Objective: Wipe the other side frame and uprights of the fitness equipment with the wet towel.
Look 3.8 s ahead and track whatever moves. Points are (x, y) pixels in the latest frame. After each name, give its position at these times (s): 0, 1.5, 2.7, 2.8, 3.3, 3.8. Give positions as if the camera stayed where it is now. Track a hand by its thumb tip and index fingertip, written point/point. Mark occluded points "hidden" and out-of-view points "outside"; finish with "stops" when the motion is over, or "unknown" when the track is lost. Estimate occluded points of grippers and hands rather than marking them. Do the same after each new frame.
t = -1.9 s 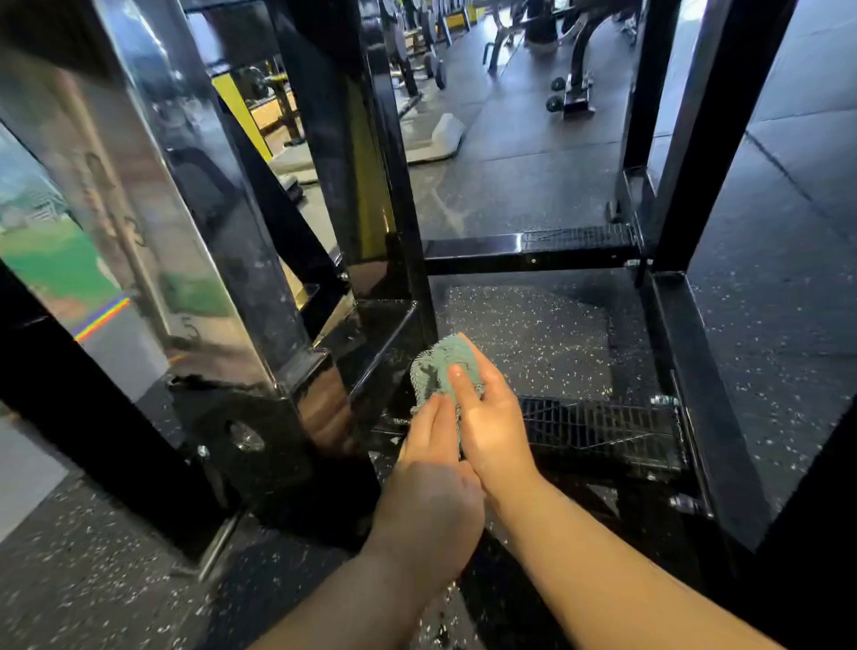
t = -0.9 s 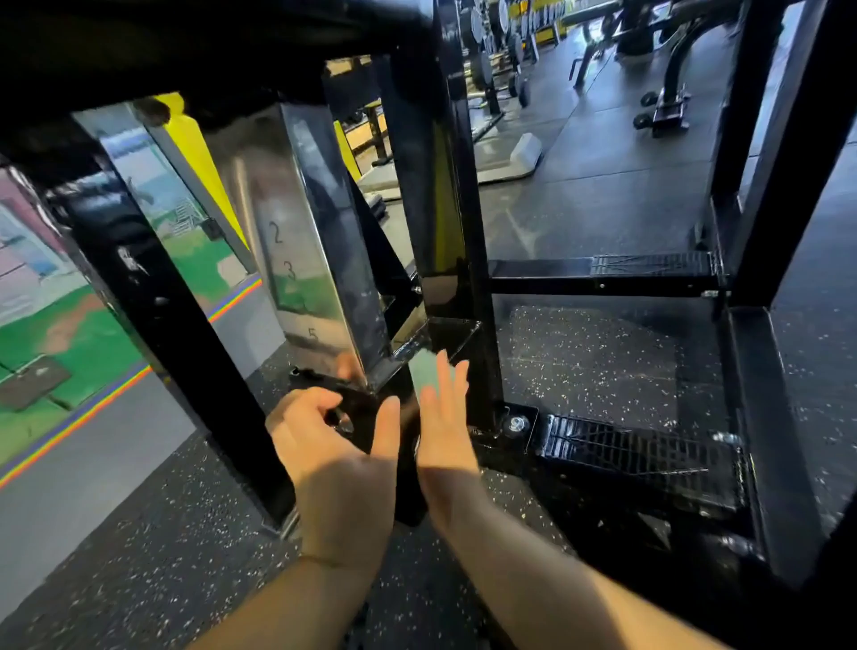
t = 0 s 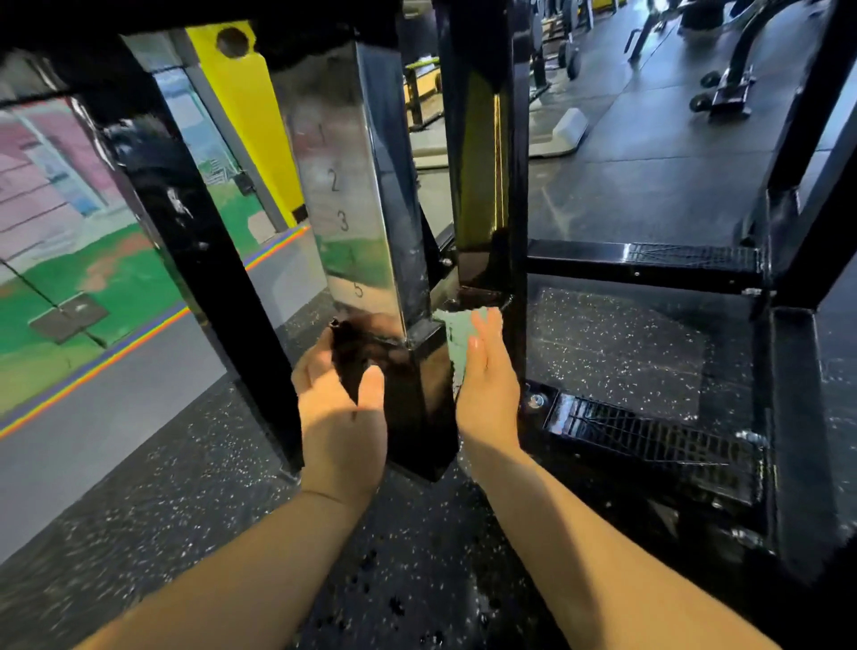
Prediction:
green towel: (459, 343) (429, 410) (492, 313) (501, 304) (454, 330) (385, 368)
left hand: (375, 362)/(341, 334) (351, 368)/(328, 338) (437, 358)/(329, 314) (446, 346)/(354, 313) unknown
right hand: (474, 340)/(475, 311) (411, 424)/(431, 387) (503, 286)/(524, 267) (511, 285)/(530, 270) unknown

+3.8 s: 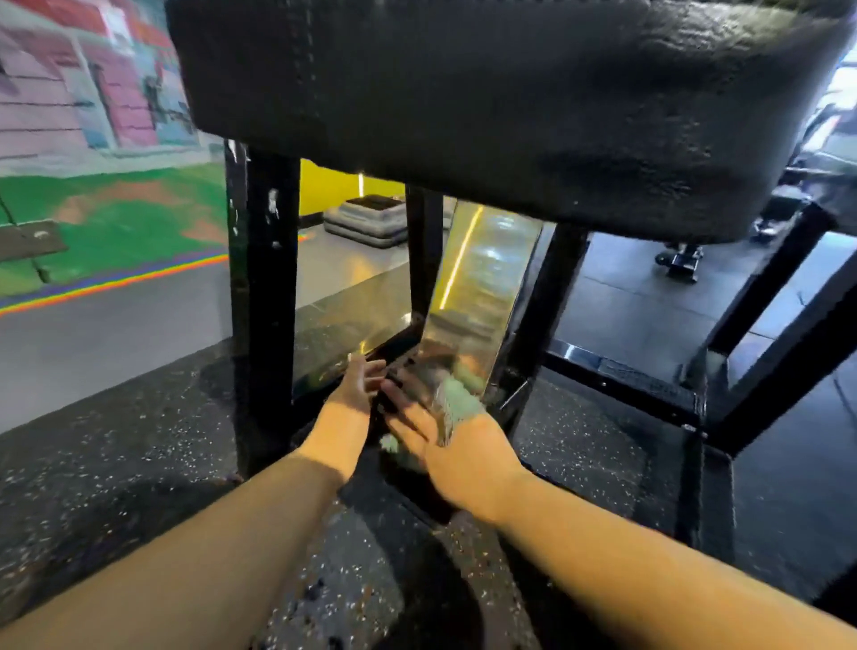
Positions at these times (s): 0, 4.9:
green towel: (442, 415) (501, 380)
left hand: (355, 354)/(386, 364) (516, 400)/(502, 334)
right hand: (404, 443)/(370, 412) (500, 370)/(501, 355)

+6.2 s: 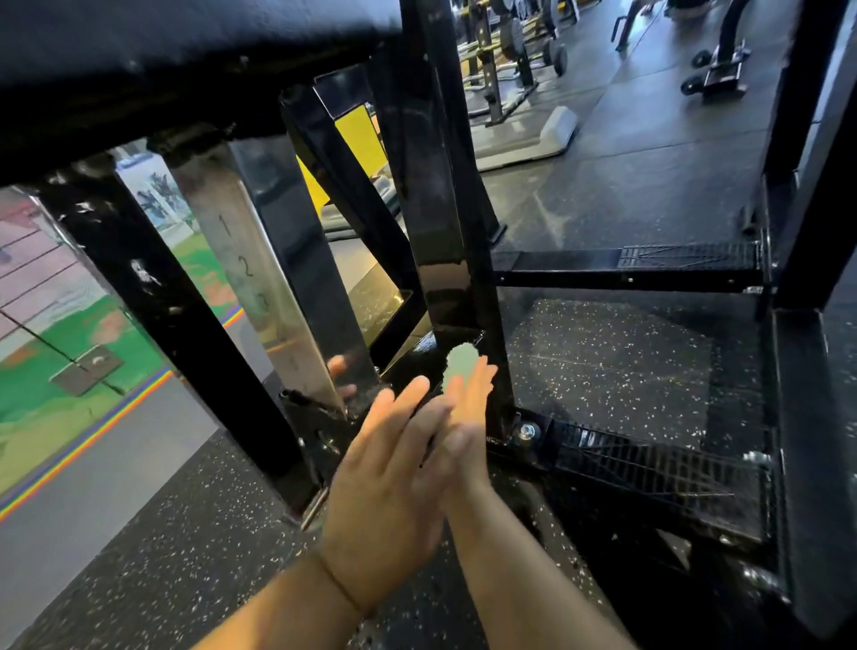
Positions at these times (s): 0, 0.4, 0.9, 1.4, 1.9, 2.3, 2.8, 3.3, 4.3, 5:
green towel: (461, 366) (495, 393) (439, 218) (442, 114) (441, 242) (424, 295) (389, 405) (266, 319) (351, 395) (333, 430)
left hand: (437, 481)/(462, 423) (436, 401)/(440, 385) (430, 336)/(444, 318) (340, 298)/(304, 199) (326, 313)/(224, 240) (231, 308)/(308, 329) (228, 327)/(308, 336) (250, 345)/(274, 347) (325, 335)/(364, 349) (321, 415)/(301, 368)
right hand: (421, 402)/(448, 367) (495, 400)/(503, 387) (437, 225)/(439, 163) (422, 196)/(429, 183) (424, 273)/(398, 253) (396, 372)/(396, 382) (376, 398)/(355, 408) (244, 314)/(242, 270) (276, 318)/(325, 328) (333, 330)/(371, 329)

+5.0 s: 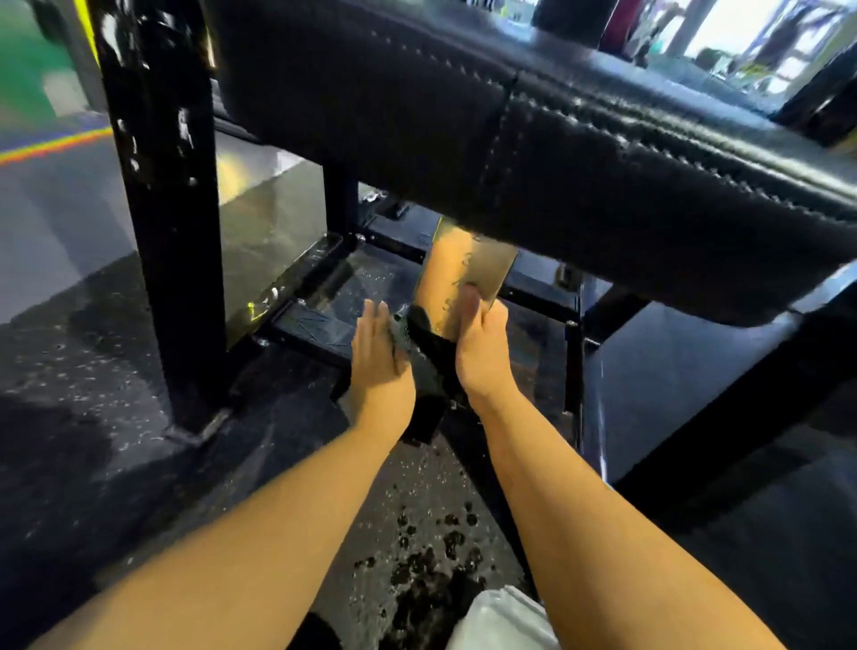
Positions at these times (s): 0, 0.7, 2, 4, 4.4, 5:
green towel: (407, 357) (384, 357) (444, 316) (492, 147) (506, 124) (530, 85)
left hand: (400, 343)/(380, 301) (392, 295)/(414, 302) (450, 313)/(459, 313) (486, 130)/(492, 128) unknown
right hand: (471, 290)/(466, 292) (472, 276)/(454, 300) (391, 285)/(469, 277) unknown

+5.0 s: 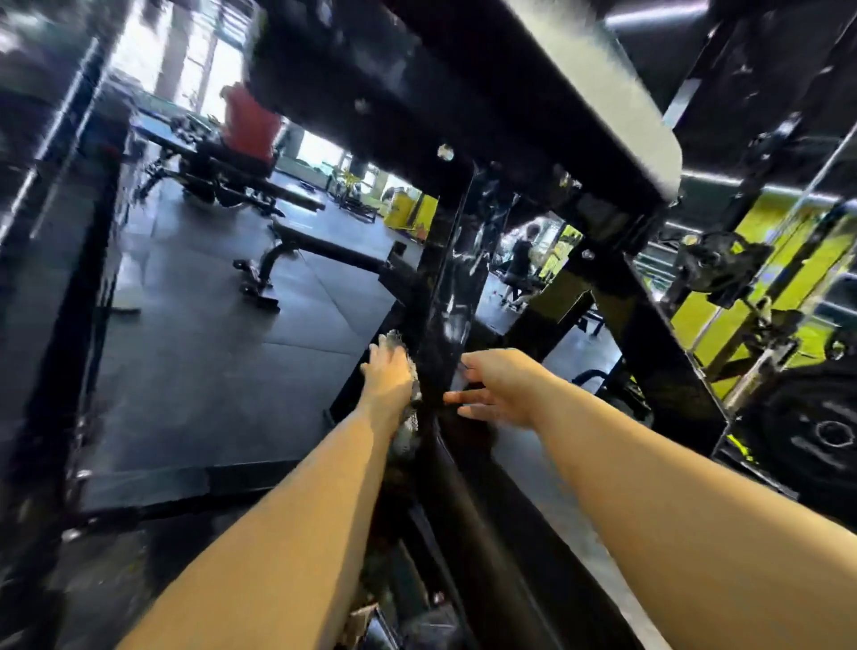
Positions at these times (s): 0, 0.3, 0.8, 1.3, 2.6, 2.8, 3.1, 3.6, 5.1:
green towel: (406, 395) (395, 400) (413, 343) (458, 294) (470, 248) (478, 193) (487, 194) (484, 193) (452, 269)
left hand: (401, 351)/(390, 339) (383, 359)/(375, 353) (415, 288)/(442, 322) (458, 299)/(453, 255) (460, 264)/(488, 252) (474, 216)/(496, 190) (481, 212)/(507, 193) (488, 217)/(514, 191) (453, 307)/(469, 275)
right hand: (458, 363)/(452, 363) (459, 354)/(453, 336) (470, 326)/(466, 310) (472, 318)/(471, 304) (471, 310)/(468, 295) (494, 277)/(492, 246) (509, 259)/(500, 245) (512, 256)/(508, 251) (502, 263)/(495, 264)

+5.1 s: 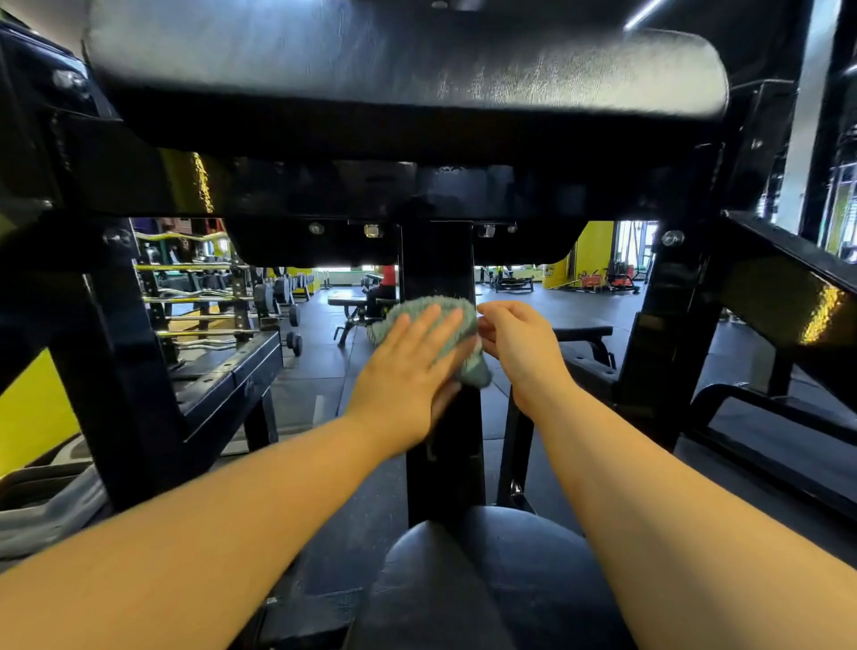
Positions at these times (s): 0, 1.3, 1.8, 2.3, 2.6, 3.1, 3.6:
green towel: (435, 336) (439, 462) (443, 408) (441, 371) (447, 277) (451, 263) (415, 470)
left hand: (451, 379)/(464, 334) (426, 514)/(463, 500) (450, 443)/(483, 418) (436, 391)/(476, 395) (445, 244)/(469, 221) (458, 294)/(476, 270) (441, 517)/(493, 500)
right hand: (480, 308)/(469, 313) (519, 299)/(488, 312) (532, 300)/(503, 312) (511, 277)/(495, 280) (505, 250)/(486, 258) (505, 272)/(486, 279) (484, 345)/(468, 377)

